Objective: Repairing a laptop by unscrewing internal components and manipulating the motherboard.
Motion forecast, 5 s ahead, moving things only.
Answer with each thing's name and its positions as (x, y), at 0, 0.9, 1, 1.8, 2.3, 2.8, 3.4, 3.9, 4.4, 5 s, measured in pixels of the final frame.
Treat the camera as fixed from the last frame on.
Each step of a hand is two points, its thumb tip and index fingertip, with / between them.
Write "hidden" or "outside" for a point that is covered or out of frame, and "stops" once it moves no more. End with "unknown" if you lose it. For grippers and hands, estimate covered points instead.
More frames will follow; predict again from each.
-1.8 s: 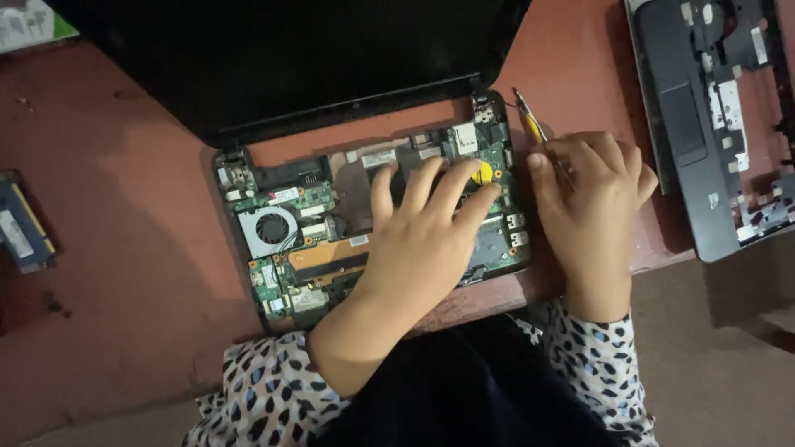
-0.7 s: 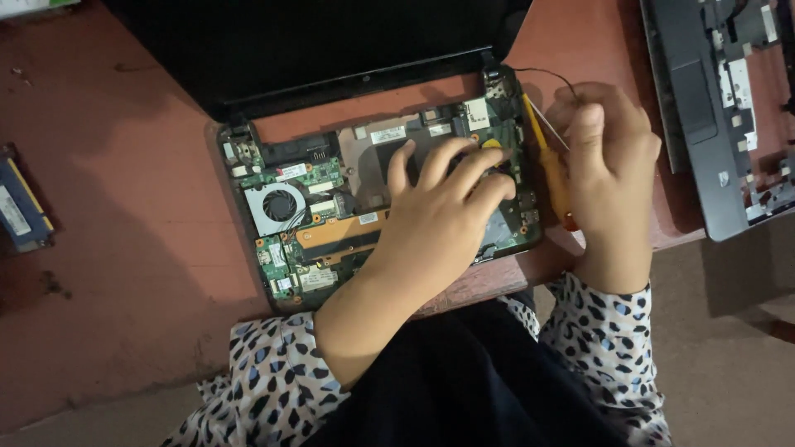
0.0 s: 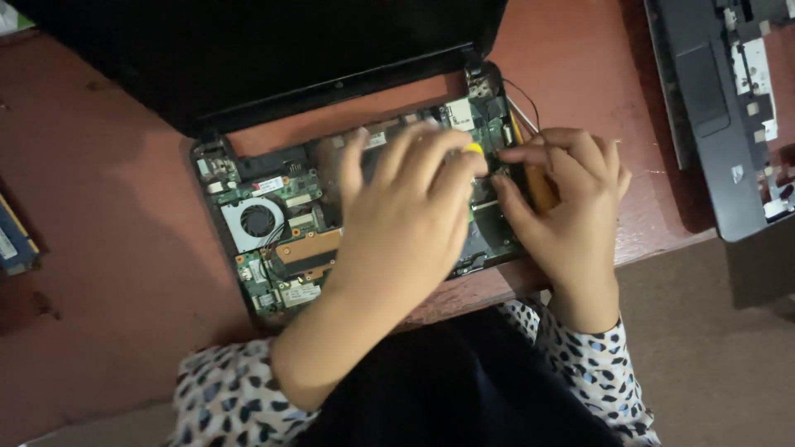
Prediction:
thin black wire: (524, 94) (544, 100) (546, 99) (548, 86) stops
left hand: (461, 187)/(478, 170) (466, 149)/(482, 151) (464, 147)/(481, 151) (470, 147)/(476, 159) (469, 141)/(474, 159) (472, 144)/(476, 158) (447, 115)/(469, 108) (443, 124)/(476, 113) (437, 126)/(474, 113) (435, 123)/(470, 121)
right hand: (496, 177)/(502, 158) (511, 174)/(510, 174) (509, 174)/(506, 175) (522, 178)/(505, 176) (519, 181)/(507, 181) (552, 152)/(552, 147) (521, 120)/(547, 133) (497, 145)/(494, 132) (509, 140)/(487, 130) (509, 150)/(496, 140)

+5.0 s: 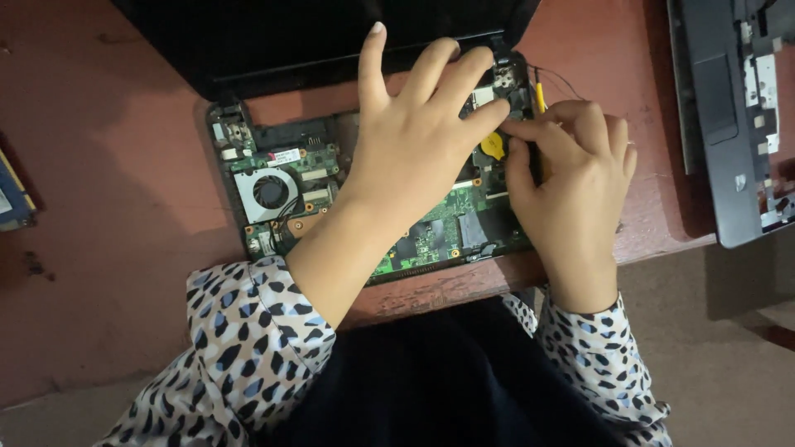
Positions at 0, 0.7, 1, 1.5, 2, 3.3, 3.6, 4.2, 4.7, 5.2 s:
thin black wire: (562, 79) (562, 79) (562, 79) (562, 79) (562, 79) (585, 105) (588, 100) (598, 87) hidden hidden
left hand: (453, 108)/(489, 108) (478, 94)/(488, 97) (479, 82)/(492, 99) (519, 79)/(511, 97) (509, 70)/(512, 63) (434, 64)/(432, 73) (433, 70)/(429, 79) (515, 39)/(507, 62) (514, 48)/(514, 75) (507, 63)/(510, 79)
right hand: (524, 141)/(512, 130) (526, 142)/(511, 128) (528, 143)/(515, 128) (529, 146)/(516, 126) (527, 141)/(513, 124) (532, 158)/(542, 150) (529, 145)/(531, 140) (526, 148)/(528, 138) (549, 128)/(591, 72) (537, 129)/(535, 136)

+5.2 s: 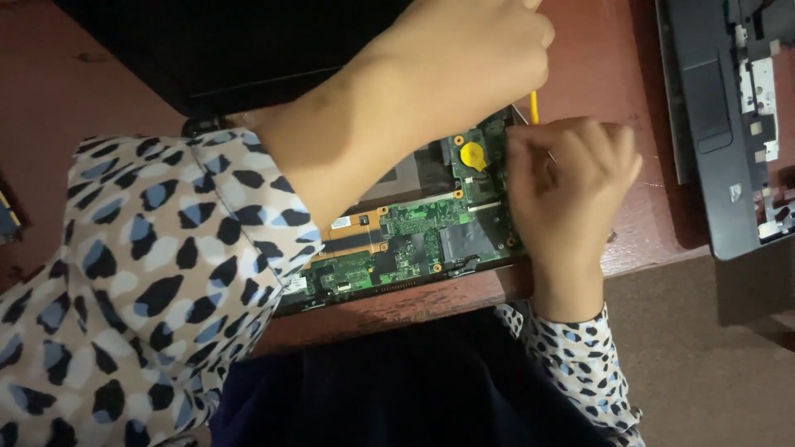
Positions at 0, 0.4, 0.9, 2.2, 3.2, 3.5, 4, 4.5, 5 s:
left hand: (488, 68)/(492, 84) (479, 69)/(478, 86) (508, 95)/(507, 95) (468, 137)/(479, 143) (500, 179)/(500, 183) (513, 152)/(509, 167) (517, 136)/(510, 155) (518, 142)/(510, 149) (513, 140)/(508, 149)
right hand: (520, 136)/(518, 142) (511, 146)/(490, 137) (513, 149)/(502, 143) (545, 167)/(533, 164) (604, 177)/(610, 176) (604, 172)/(621, 183) (602, 169)/(636, 188) stops

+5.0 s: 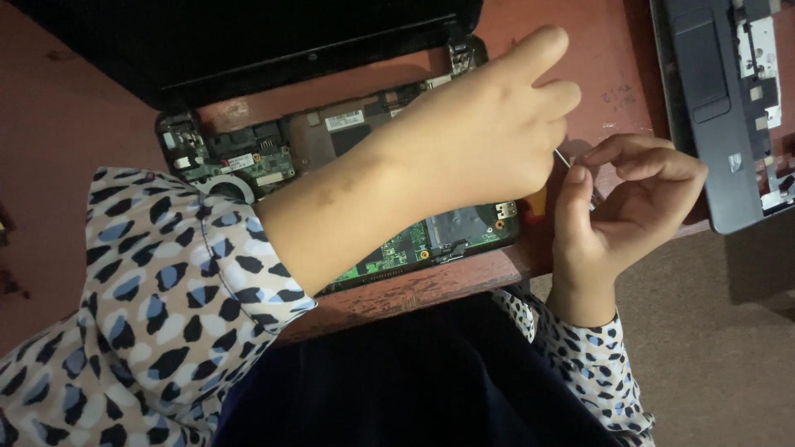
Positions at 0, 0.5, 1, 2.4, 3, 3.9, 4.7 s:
black palm rest cover with touchpad: (733, 89) (733, 89) (733, 89) (733, 89) (733, 89) (754, 58) outside
left hand: (498, 127)/(494, 137) (521, 125)/(498, 160) (459, 143)/(465, 133) (469, 227)/(461, 179) (489, 287)/(464, 182) (295, 322)/(183, 182) (296, 315)/(174, 184)
right hand: (584, 157)/(626, 175) (578, 153)/(620, 177) (501, 166)/(496, 162) (541, 178)/(529, 151) (665, 131)/(707, 93) (639, 115)/(782, 26) (691, 247)/outside

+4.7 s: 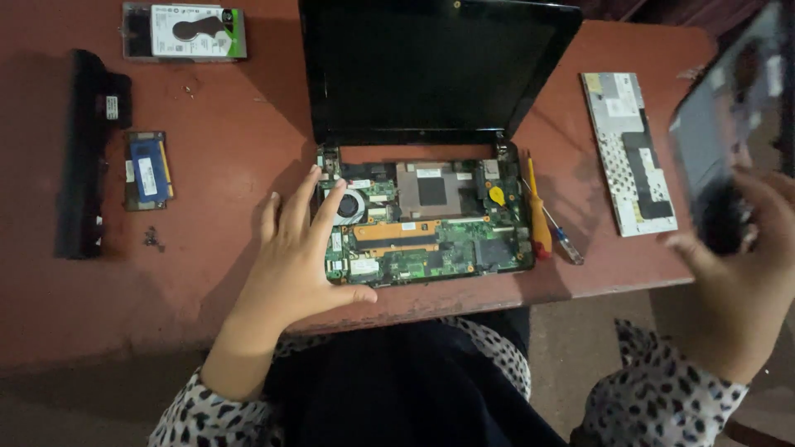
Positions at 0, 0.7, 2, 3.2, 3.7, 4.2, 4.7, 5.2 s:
black palm rest cover with touchpad: (739, 130) (433, 201) (425, 205) (428, 199) (427, 194) (428, 195) (429, 202) (426, 208)
left hand: (377, 301)/(343, 182) (335, 222)/(324, 159) (336, 204)/(319, 171) (322, 198)/(321, 189) (365, 210)/(361, 148) (408, 218)/(378, 151) (378, 288)/(339, 146) (400, 282)/(395, 153)
right hand: (656, 240)/(727, 177) (420, 276)/(421, 217) (535, 162)/(528, 137) (531, 157)/(523, 133) (460, 179)/(457, 138) (449, 187)/(455, 143) (511, 244)/(521, 134) (506, 251)/(523, 137)

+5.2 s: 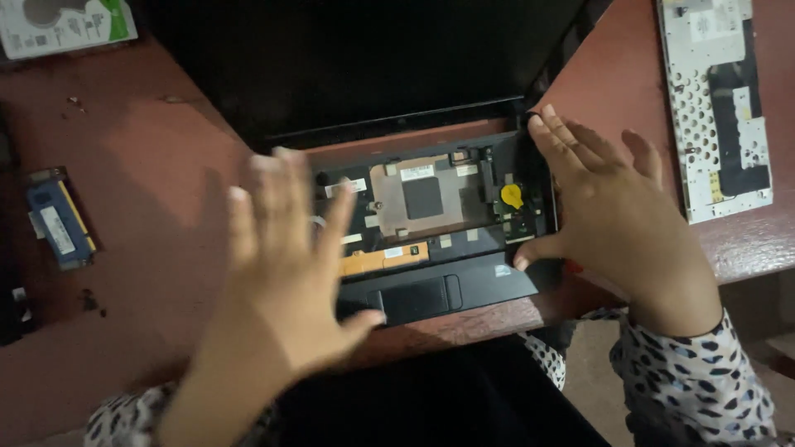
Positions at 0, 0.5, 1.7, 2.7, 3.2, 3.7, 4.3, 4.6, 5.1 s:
open black laptop: (400, 137) (400, 137) (421, 112) (559, 131) (558, 143) (518, 145) (473, 120) (459, 119) (396, 199)
black palm rest cover with touchpad: (407, 226) (409, 223) (432, 207) (650, 227) (643, 243) (590, 255) (499, 219) (451, 233) (301, 383)
left hand: (381, 325)/(347, 179) (423, 321)/(420, 255) (255, 229)/(263, 229) (449, 257)/(421, 239) (510, 344)/(514, 317) outside/(583, 409) (304, 238)/(329, 235) (467, 381)/(500, 324) outside
right hand: (514, 274)/(537, 118) (514, 341)/(532, 207) (607, 247)/(638, 214) (655, 178)/(689, 163) (635, 163)/(669, 149) (679, 219)/(736, 212) (684, 281)/(743, 262) (586, 277)/(607, 237) (579, 394)/(740, 288)

